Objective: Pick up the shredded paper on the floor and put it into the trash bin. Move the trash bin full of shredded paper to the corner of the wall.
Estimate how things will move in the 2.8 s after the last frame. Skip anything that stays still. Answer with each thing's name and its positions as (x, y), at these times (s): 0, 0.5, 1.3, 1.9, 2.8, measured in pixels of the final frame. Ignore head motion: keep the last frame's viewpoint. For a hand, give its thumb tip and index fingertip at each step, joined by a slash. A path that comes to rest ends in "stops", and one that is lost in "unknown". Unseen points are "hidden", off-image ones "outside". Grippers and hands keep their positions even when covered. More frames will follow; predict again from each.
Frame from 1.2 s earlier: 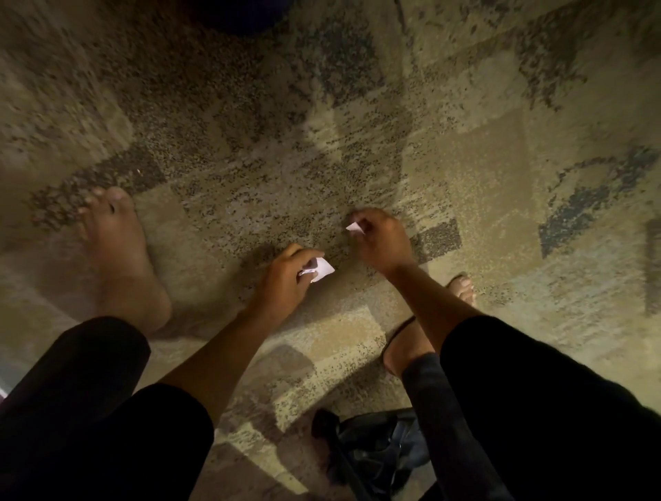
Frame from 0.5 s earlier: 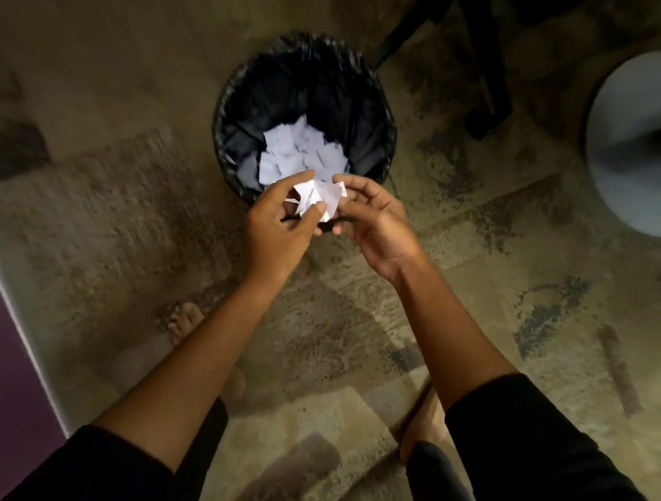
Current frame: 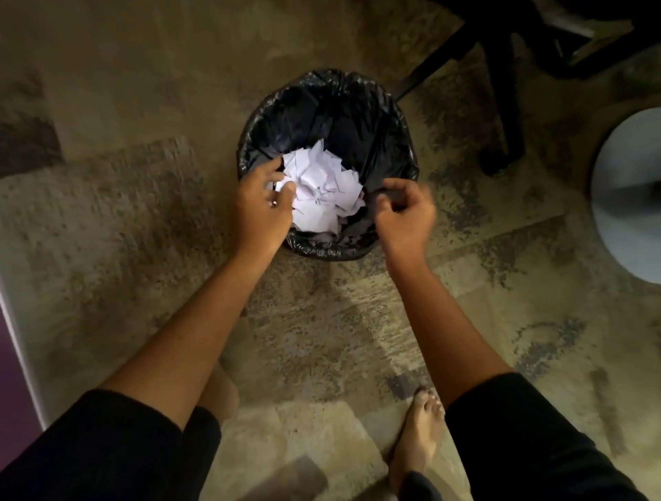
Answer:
round trash bin with black liner: (327, 164) (328, 165) (27, 7) outside outside
left hand: (291, 186)/(279, 165) (253, 198)/(243, 174) outside outside outside
right hand: (385, 202)/(385, 187) (400, 208)/(410, 194) outside outside outside

